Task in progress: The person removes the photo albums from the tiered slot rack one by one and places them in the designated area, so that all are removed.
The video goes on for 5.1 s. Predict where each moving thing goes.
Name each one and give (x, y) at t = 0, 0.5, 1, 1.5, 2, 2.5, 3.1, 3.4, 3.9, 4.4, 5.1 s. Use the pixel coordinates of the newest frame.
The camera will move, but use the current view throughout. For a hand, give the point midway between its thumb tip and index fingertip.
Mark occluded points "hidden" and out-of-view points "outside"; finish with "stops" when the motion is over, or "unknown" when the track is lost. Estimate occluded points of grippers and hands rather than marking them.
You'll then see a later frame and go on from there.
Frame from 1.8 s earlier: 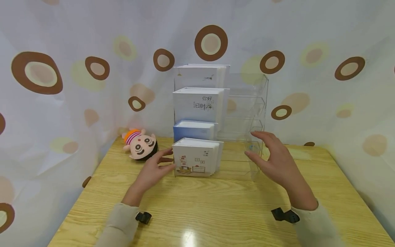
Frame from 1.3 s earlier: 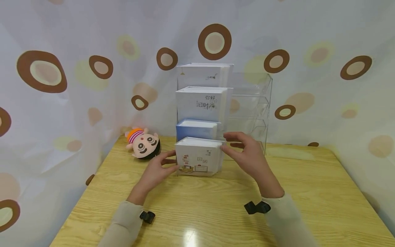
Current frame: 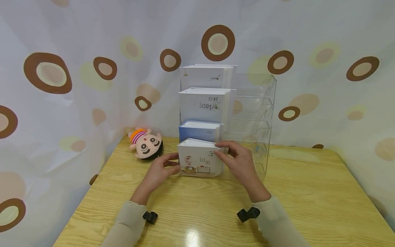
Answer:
white photo album with armchair and dresser illustration: (201, 159) (201, 159) (203, 158) (206, 156) (208, 154) (206, 157) (199, 173) (200, 181) (199, 195) (199, 203) (195, 210)
right hand: (219, 148) (219, 147) (223, 146) (225, 144) (229, 142) (229, 144) (219, 154) (221, 160) (219, 168) (217, 175) (213, 182)

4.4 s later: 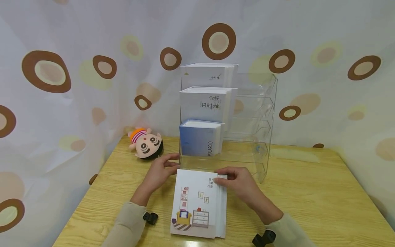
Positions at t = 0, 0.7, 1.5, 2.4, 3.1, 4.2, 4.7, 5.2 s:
white photo album with armchair and dresser illustration: (199, 203) (196, 210) (193, 212) stops
right hand: (218, 174) (214, 182) (211, 186) (211, 185) (212, 182) (222, 155) (228, 134) (224, 129)

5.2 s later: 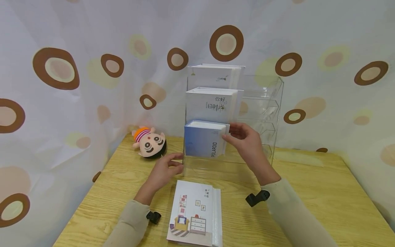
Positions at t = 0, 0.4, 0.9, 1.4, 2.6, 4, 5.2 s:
blue Polaroid photo album: (206, 139) (205, 139) (206, 140) (206, 140) (208, 137) (212, 131) (222, 148)
right hand: (229, 130) (225, 129) (220, 128) (218, 127) (221, 124) (227, 117) (238, 133)

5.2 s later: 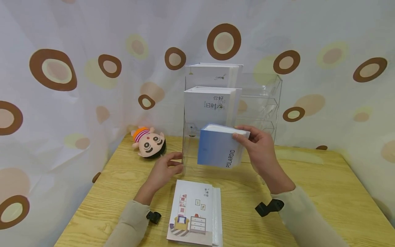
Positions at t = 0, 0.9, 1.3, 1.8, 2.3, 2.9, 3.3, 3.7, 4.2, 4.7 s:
blue Polaroid photo album: (221, 148) (232, 164) (241, 178) (247, 194) (249, 200) (248, 207) (245, 210) (243, 213) stops
right hand: (236, 131) (248, 148) (255, 158) (260, 168) (261, 173) (259, 179) (254, 183) (251, 188) (252, 191) (248, 189)

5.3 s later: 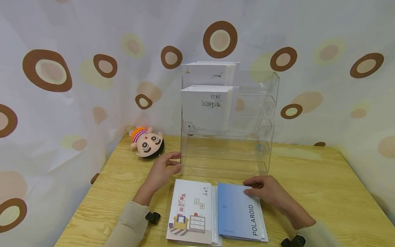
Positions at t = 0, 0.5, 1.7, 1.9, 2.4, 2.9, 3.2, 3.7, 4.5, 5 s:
right hand: (246, 185) (247, 185) (249, 177) (250, 169) (247, 144) (242, 124) (241, 117) (237, 107) (232, 99) (227, 94)

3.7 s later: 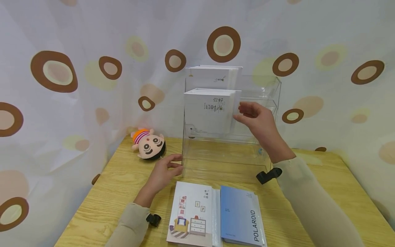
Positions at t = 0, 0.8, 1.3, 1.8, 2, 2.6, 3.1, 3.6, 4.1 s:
white photo album with large black Chinese lettering: (210, 112) (210, 112) (210, 112) (210, 112) (210, 112) (210, 112) (210, 111) (213, 109) (216, 106)
right hand: (239, 110) (234, 103) (230, 97) (226, 96) (226, 96) (227, 96) (227, 95) (230, 92) (233, 89)

